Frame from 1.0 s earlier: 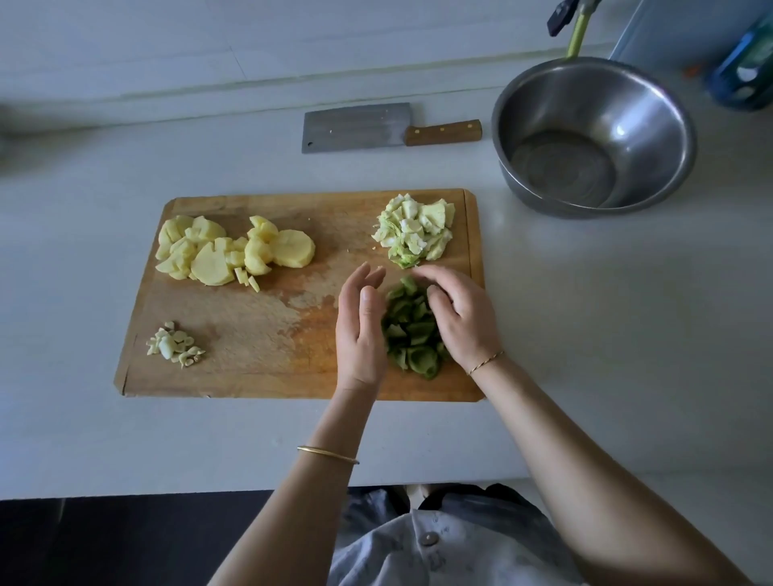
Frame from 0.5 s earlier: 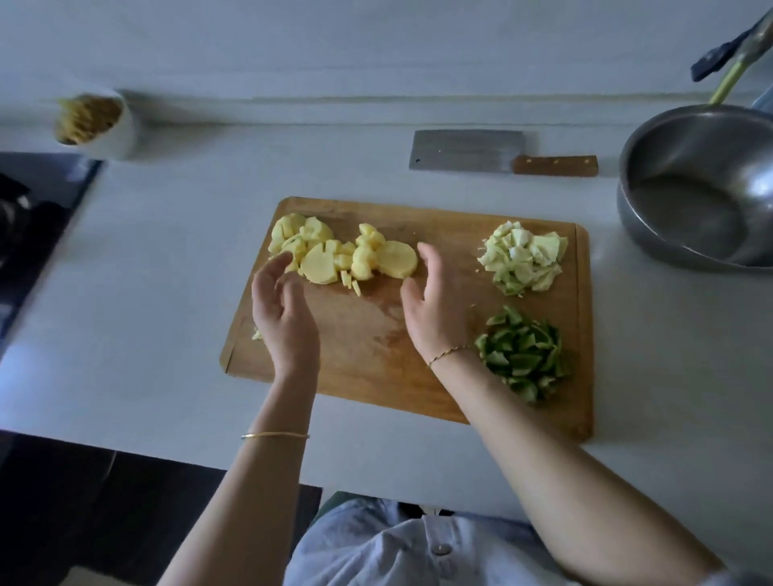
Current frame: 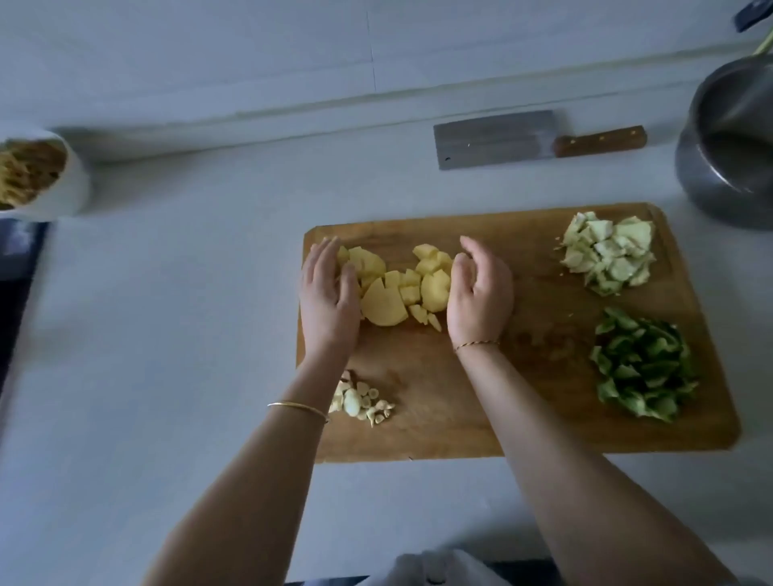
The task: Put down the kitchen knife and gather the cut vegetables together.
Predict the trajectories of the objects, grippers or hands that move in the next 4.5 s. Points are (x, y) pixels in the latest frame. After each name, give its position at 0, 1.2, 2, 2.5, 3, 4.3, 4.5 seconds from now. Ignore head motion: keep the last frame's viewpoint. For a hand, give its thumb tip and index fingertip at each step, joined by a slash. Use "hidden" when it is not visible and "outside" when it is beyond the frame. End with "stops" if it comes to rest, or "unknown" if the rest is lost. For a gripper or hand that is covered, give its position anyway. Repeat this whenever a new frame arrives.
left hand: (345, 266)/(338, 239) (368, 249)/(379, 231) (420, 205)/(412, 193) (405, 200)/(402, 196) (394, 192)/(388, 196) (355, 246)/(365, 233) (355, 244)/(367, 232)
right hand: (464, 251)/(459, 241) (406, 246)/(398, 241) (435, 228)/(427, 226) (434, 229)/(425, 225) (437, 224)/(430, 222) (424, 244)/(416, 243) (419, 246)/(415, 244)

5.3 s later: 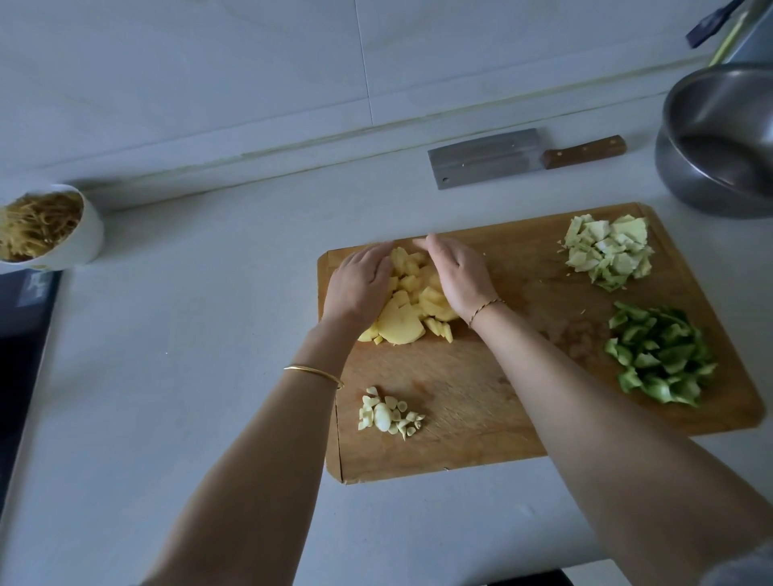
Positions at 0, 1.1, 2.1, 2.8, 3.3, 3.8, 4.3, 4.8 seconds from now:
small pile of chopped garlic: (388, 414) (398, 416) (422, 406) stops
left hand: (383, 255)/(389, 238) (360, 392)/(385, 370) (363, 377)/(390, 354) (370, 372)/(394, 350) (362, 367)/(390, 346) (361, 353)/(400, 342) (376, 360)/(411, 349) (368, 366)/(406, 352)
right hand: (431, 234)/(418, 257) (441, 367)/(417, 361) (463, 353)/(434, 352) (446, 349)/(422, 354) (452, 356)/(430, 357) (419, 449)/(435, 378) (412, 431)/(432, 365) (416, 429)/(436, 362)

